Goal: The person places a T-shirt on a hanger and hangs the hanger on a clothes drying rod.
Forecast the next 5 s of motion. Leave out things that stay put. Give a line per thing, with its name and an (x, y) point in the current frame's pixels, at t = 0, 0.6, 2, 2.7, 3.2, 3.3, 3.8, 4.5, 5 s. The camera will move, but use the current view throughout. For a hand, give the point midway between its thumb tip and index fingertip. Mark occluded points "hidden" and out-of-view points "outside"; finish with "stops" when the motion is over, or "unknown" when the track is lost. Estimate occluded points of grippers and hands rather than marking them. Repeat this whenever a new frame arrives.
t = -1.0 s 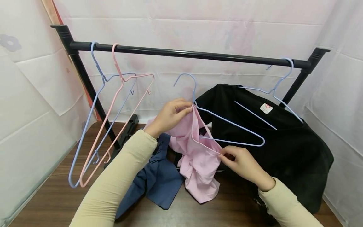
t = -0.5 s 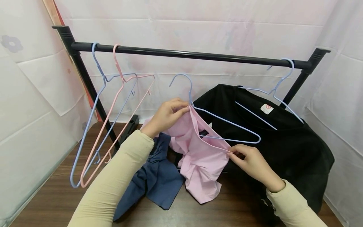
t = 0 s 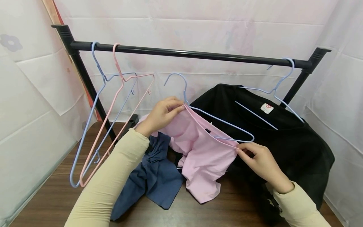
pink T-shirt: (201, 150) (205, 148) (207, 152) (210, 154) (211, 157) (211, 157) (212, 157) (212, 156) (213, 152)
light blue hanger: (188, 107) (182, 104) (194, 110) (197, 111) (200, 114) (201, 115) (204, 114) (208, 111) (210, 108)
left hand: (180, 108) (175, 108) (186, 113) (189, 114) (193, 117) (193, 118) (185, 116) (175, 115) (176, 112)
right hand: (233, 152) (240, 147) (225, 133) (222, 134) (219, 134) (219, 134) (223, 134) (227, 133) (228, 128)

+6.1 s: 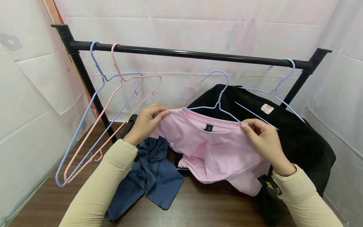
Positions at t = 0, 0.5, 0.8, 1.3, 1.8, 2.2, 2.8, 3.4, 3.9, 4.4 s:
pink T-shirt: (217, 150) (216, 152) (214, 151) (214, 153) (215, 153) (216, 144) (224, 132) (231, 130) (231, 137) (230, 141)
light blue hanger: (219, 104) (216, 106) (214, 105) (210, 104) (207, 103) (213, 92) (229, 73) (242, 68) (239, 78) (234, 86)
left hand: (164, 111) (162, 111) (160, 111) (159, 111) (160, 111) (156, 110) (151, 131) (140, 149) (137, 157) (141, 164)
right hand: (237, 126) (236, 131) (238, 134) (240, 138) (241, 136) (246, 128) (261, 114) (271, 112) (267, 120) (261, 124)

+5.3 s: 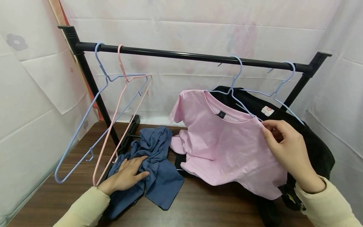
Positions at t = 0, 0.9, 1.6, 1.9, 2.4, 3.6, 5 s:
pink hanger: (125, 112) (125, 112) (125, 112) (125, 112) (125, 112) (131, 110) (152, 107)
right hand: (259, 128) (223, 112) (167, 103) (144, 106) (123, 112) (120, 119) (142, 119)

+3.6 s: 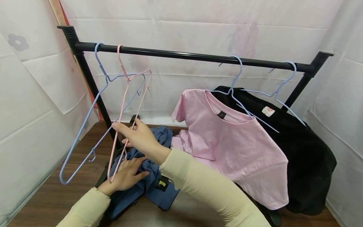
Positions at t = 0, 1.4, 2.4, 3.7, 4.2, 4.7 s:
pink hanger: (130, 110) (151, 107) (182, 110) (205, 130) (209, 132) (211, 134)
left hand: (143, 165) (144, 165) (144, 165) (143, 164) (153, 149) (165, 132)
right hand: (120, 120) (142, 120) (180, 126) (204, 148) (208, 150) (210, 152)

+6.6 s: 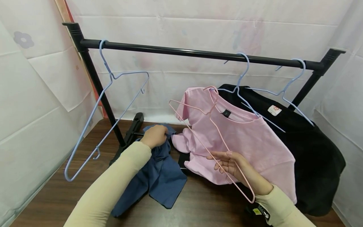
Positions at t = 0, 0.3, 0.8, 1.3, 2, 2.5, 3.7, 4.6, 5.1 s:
pink hanger: (212, 135) (211, 135) (211, 134) (211, 135) (211, 133) (210, 133) (203, 136) stops
left hand: (161, 135) (157, 130) (148, 136) (144, 147) (153, 139) (167, 127) (164, 132) (182, 115) (180, 114)
right hand: (213, 153) (212, 153) (211, 153) (211, 154) (210, 153) (211, 153) (207, 154) (203, 155) (210, 157)

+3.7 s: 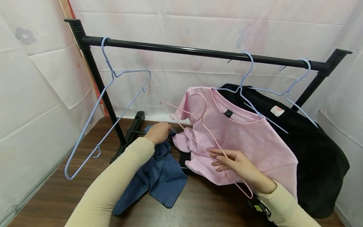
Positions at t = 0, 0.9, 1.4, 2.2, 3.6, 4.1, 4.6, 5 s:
pink hanger: (204, 136) (204, 139) (202, 137) (203, 134) (211, 133) (210, 133) (216, 131) (215, 131)
dark blue T-shirt: (157, 170) (157, 171) (157, 171) (157, 171) hidden (154, 168) (152, 162) (150, 159)
left hand: (165, 131) (184, 114) (182, 113) (170, 108) unknown
right hand: (209, 154) (205, 155) (211, 157) (217, 152) (225, 149) (226, 149) (233, 150) (234, 151)

